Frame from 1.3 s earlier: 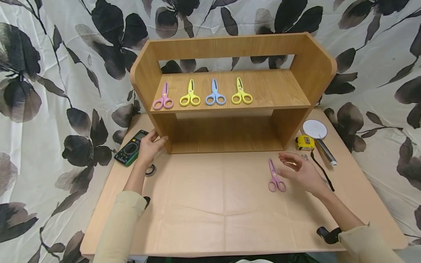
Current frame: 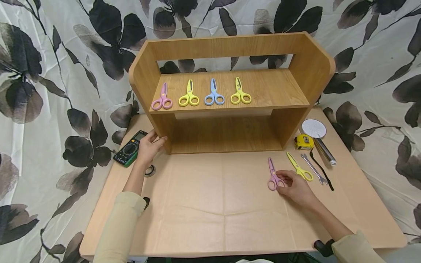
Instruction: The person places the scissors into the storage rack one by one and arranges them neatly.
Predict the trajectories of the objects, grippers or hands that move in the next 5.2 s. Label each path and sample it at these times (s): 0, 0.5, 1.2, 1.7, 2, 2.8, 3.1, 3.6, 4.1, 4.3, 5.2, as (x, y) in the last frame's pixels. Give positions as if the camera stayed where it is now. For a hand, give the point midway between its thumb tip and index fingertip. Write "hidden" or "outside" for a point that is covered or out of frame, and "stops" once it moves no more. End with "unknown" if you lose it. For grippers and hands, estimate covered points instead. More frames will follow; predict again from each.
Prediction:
purple craft scissors: (274, 177) (274, 176) (274, 177) (274, 174) (272, 165) (276, 120) (271, 102) (264, 93) stops
right hand: (276, 182) (277, 179) (278, 182) (278, 180) (277, 173) (281, 127) (274, 108) (266, 96) (263, 91) (264, 94) (265, 96)

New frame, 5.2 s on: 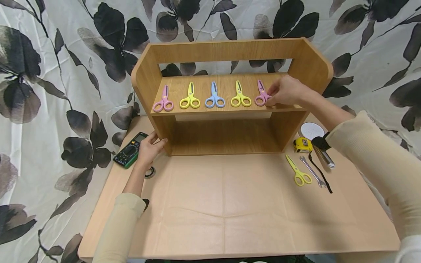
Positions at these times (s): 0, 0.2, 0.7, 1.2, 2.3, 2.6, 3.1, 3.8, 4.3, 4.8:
yellow craft scissors: (298, 172) (298, 172) (298, 172) (298, 172) (298, 172) (296, 174) (295, 174) (293, 176) (292, 169) (295, 141)
right hand: (265, 98) (265, 98) (279, 104) (291, 144) (303, 179) (303, 178) (304, 177) (302, 181) (301, 171) (302, 144)

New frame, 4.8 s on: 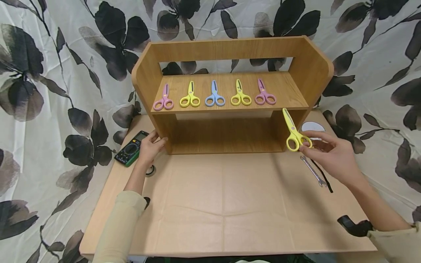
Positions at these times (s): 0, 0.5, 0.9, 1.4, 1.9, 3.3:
yellow craft scissors: (295, 134) (291, 99) (285, 95) stops
right hand: (303, 142) (296, 102) (288, 95) (290, 98) (292, 97) (282, 100)

